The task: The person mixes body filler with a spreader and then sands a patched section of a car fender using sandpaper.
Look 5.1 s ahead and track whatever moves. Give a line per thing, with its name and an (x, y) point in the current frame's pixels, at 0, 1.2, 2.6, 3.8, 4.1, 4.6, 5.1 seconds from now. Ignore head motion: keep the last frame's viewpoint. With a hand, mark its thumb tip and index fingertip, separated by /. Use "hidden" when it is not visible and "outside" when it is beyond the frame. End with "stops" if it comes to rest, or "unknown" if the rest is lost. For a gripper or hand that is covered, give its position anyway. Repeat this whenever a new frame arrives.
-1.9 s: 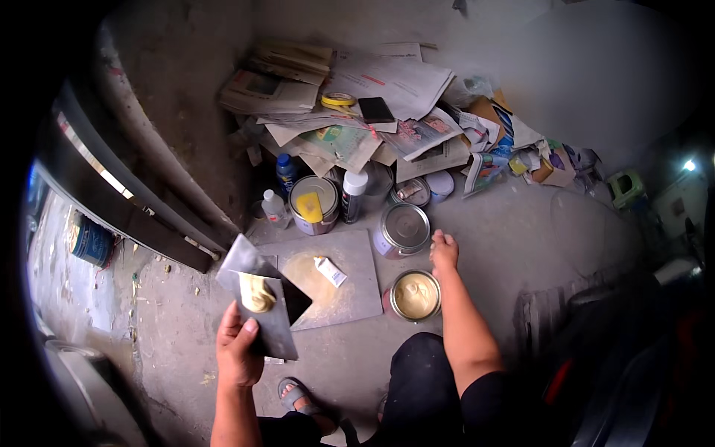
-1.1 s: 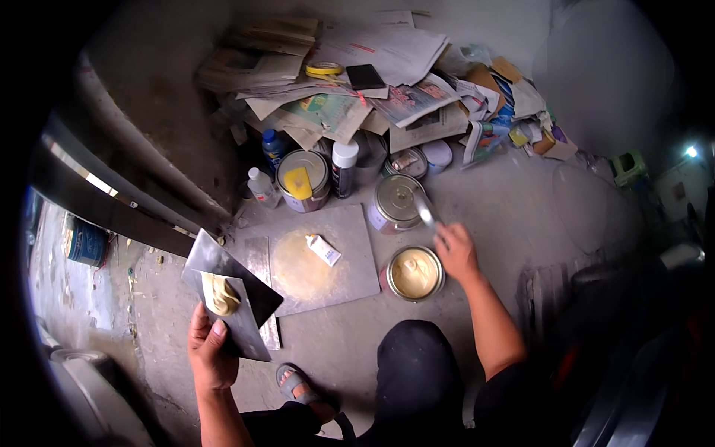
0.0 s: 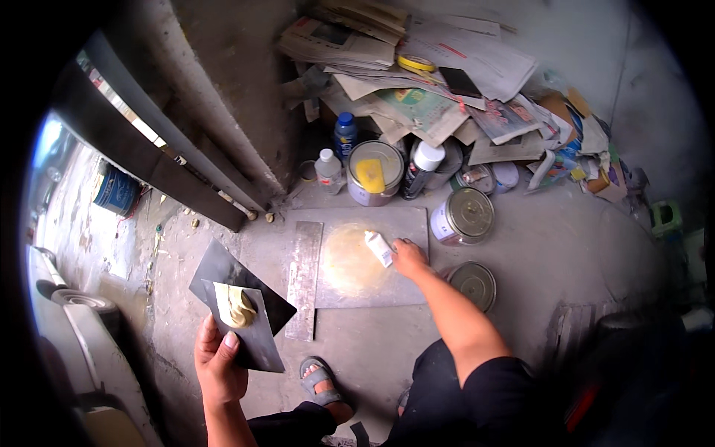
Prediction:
rectangular metal filler spreader: (249, 327) (290, 303) (283, 299) (285, 293) (261, 291) (269, 293) (287, 289)
dark metal filler spreader: (242, 286) (258, 262) (240, 256) (239, 247) (210, 243) (222, 241) (239, 239)
white hardener tube: (380, 249) (330, 318) (326, 329) (333, 330) (370, 311) (404, 308) (404, 357)
left hand: (232, 338)/(225, 302) (277, 312)/(263, 282) (273, 312)/(249, 282) (275, 308)/(257, 274) (249, 301)/(238, 265) (258, 303)/(248, 265) (273, 298)/(261, 263)
right hand: (394, 254)/(396, 246) (377, 307)/(358, 306) (371, 318)/(348, 314) (375, 323)/(357, 322) (410, 304)/(406, 258) (429, 279)/(411, 260) (444, 287)/(433, 260)

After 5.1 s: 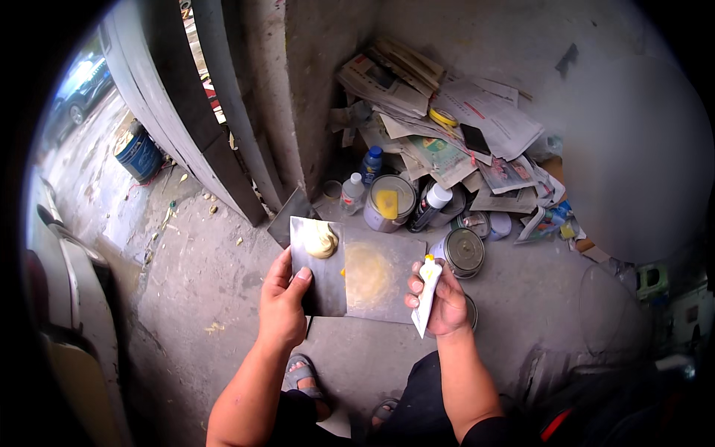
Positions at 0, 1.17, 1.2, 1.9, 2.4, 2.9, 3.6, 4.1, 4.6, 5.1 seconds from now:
rectangular metal filler spreader: (320, 267) (356, 283) (356, 283) (359, 287) (359, 287) (359, 287) (355, 286) (346, 282) (359, 283) (630, 193)
dark metal filler spreader: (292, 218) (343, 243) (343, 243) (349, 245) (349, 244) (350, 243) (337, 239) (336, 234) (356, 240) (578, 83)
white hardener tube: (426, 294) (395, 297) (395, 297) (397, 302) (395, 303) (395, 303) (445, 287) (458, 297) (459, 310) hidden
left hand: (308, 271)/(301, 243) (340, 290)/(337, 263) (341, 291)/(338, 263) (345, 292)/(343, 266) (346, 293)/(343, 265) (345, 293)/(343, 267) (340, 288)/(335, 263) (334, 284)/(333, 258) (348, 283)/(351, 258) (633, 151)/(580, 129)
right hand: (443, 284)/(436, 264) (402, 278)/(391, 266) (402, 278)/(391, 266) (399, 283)/(395, 274) (397, 287)/(397, 279) (397, 289)/(397, 283) (456, 272)/(453, 251) (454, 304)/(460, 299) (473, 318)/(470, 314) (606, 235)/(598, 197)

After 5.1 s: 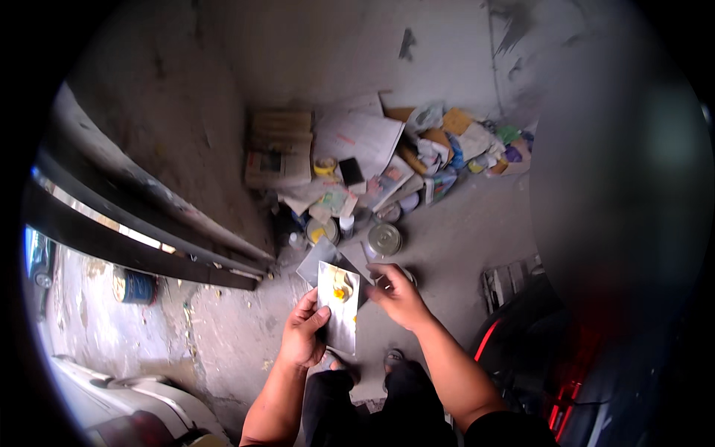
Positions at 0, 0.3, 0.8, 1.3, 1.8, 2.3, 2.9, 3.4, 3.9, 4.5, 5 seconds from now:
rectangular metal filler spreader: (338, 307) (326, 310) (407, 281) (477, 264) (459, 170) (419, 144) (424, 99) (492, 90) (460, 172) (371, 187) (395, 220)
dark metal filler spreader: (328, 265) (368, 249) (445, 322) (620, 247) (556, 161) (520, 213) (517, 166) (511, 111) (511, 90) (418, 174) (425, 124)
left hand: (329, 308)/(331, 285) (307, 313)/(312, 275) (399, 317)/(398, 235) (458, 271)/(465, 230) (444, 178)/(447, 135) (406, 151)/(409, 116) (421, 110)/(416, 78) (481, 101)/(464, 78) (407, 161)/(446, 135) (363, 200)/(345, 153) (323, 237)/(385, 180)
right hand: (369, 289)/(368, 271) (387, 281)/(391, 250) (460, 333)/(466, 293) (614, 262)/(623, 223) (556, 191)/(549, 152) (538, 214)/(520, 179) (519, 153)/(502, 132) (515, 95)/(478, 75) (539, 126)/(533, 96) (463, 188)/(425, 177) (492, 150)/(465, 130)

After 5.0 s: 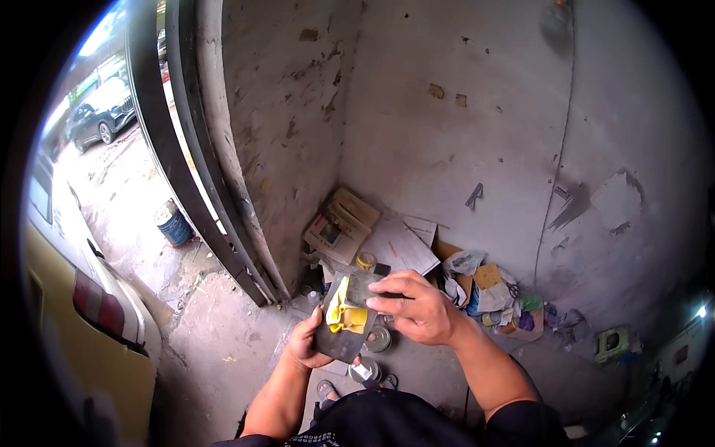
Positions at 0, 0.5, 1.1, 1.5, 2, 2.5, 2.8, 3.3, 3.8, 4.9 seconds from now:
rectangular metal filler spreader: (345, 320) (346, 288) (350, 319) (349, 294) (344, 315) (349, 280) (361, 290) (360, 308) (346, 278) (349, 304)
dark metal filler spreader: (366, 291) (378, 332) (380, 295) (364, 281) (373, 292) (387, 326) (401, 298) (393, 274) (368, 289) (410, 286)
left hand: (312, 307)/(354, 301) (318, 299)/(351, 273) (321, 307)/(360, 302) (329, 291)/(349, 274) (317, 299)/(356, 297) (322, 283)/(351, 261) (363, 310)/(372, 288) (331, 297)/(366, 291) (335, 285)/(345, 262) (330, 298)/(362, 289)
right hand: (400, 315)/(373, 302) (390, 330)/(384, 308) (401, 318)/(382, 304) (380, 305)/(364, 284) (403, 311)/(379, 293) (400, 327)/(393, 303) (416, 292)/(405, 261) (409, 291)/(391, 275) (383, 306)/(367, 287) (421, 309)/(415, 281)

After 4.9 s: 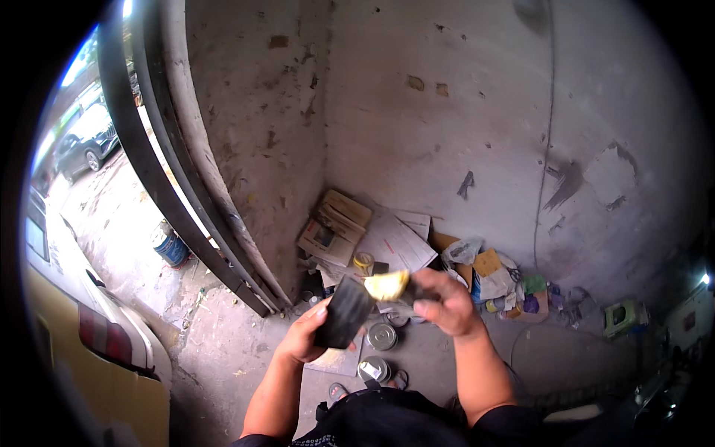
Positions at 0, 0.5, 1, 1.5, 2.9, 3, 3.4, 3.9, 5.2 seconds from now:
rectangular metal filler spreader: (344, 313) (345, 299) (419, 285) (535, 270) (614, 290) (618, 295) (630, 309) (635, 312) (656, 309)
dark metal filler spreader: (402, 291) (409, 319) (465, 294) (544, 288) (630, 289) (632, 303) (629, 320) (649, 311) (659, 322)
left hand: (324, 310)/(356, 296) (329, 303)/(340, 277) (413, 292)/(410, 266) (537, 279)/(535, 273) (616, 275)/(617, 294) (621, 281)/(621, 300) (631, 303)/(630, 311) (639, 304)/(636, 319) (658, 300)/(656, 314)
right hand: (416, 312)/(406, 285) (422, 320)/(411, 290) (474, 295)/(467, 276) (550, 285)/(547, 271) (626, 305)/(631, 288) (629, 317)/(634, 301) (630, 322)/(632, 320) (645, 321)/(651, 308) (657, 327)/(662, 321)

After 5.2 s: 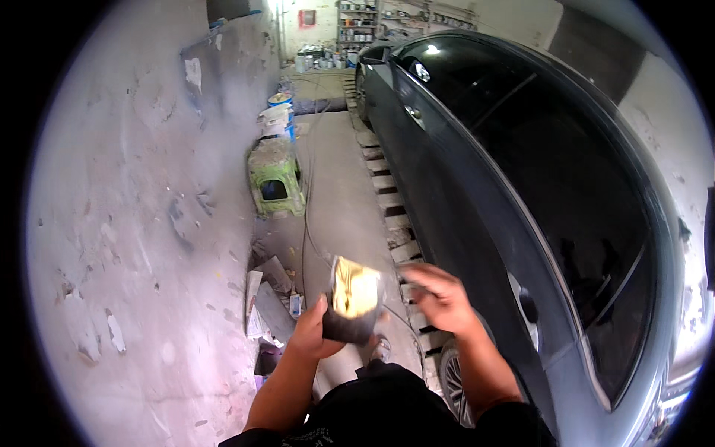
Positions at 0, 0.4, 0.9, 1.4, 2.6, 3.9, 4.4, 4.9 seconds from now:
rectangular metal filler spreader: (354, 301) (368, 226) (337, 169) (306, 134) (323, 88) (327, 52) (323, 52) (315, 47)
dark metal filler spreader: (407, 282) (392, 238) (358, 148) (312, 125) (342, 67) (338, 47) (330, 50) (323, 41)
left hand: (317, 291)/(361, 280) (364, 234)/(368, 220) (315, 158)/(344, 162) (305, 138)/(305, 130) (312, 82)/(327, 87) (317, 49)/(330, 52) (322, 51)/(325, 54) (309, 44)/(318, 46)
right hand: (421, 296)/(407, 272) (398, 229)/(393, 212) (375, 162)/(356, 148) (323, 132)/(312, 113) (346, 74)/(338, 62) (344, 51)/(339, 44) (333, 47)/(333, 47) (328, 43)/(322, 39)

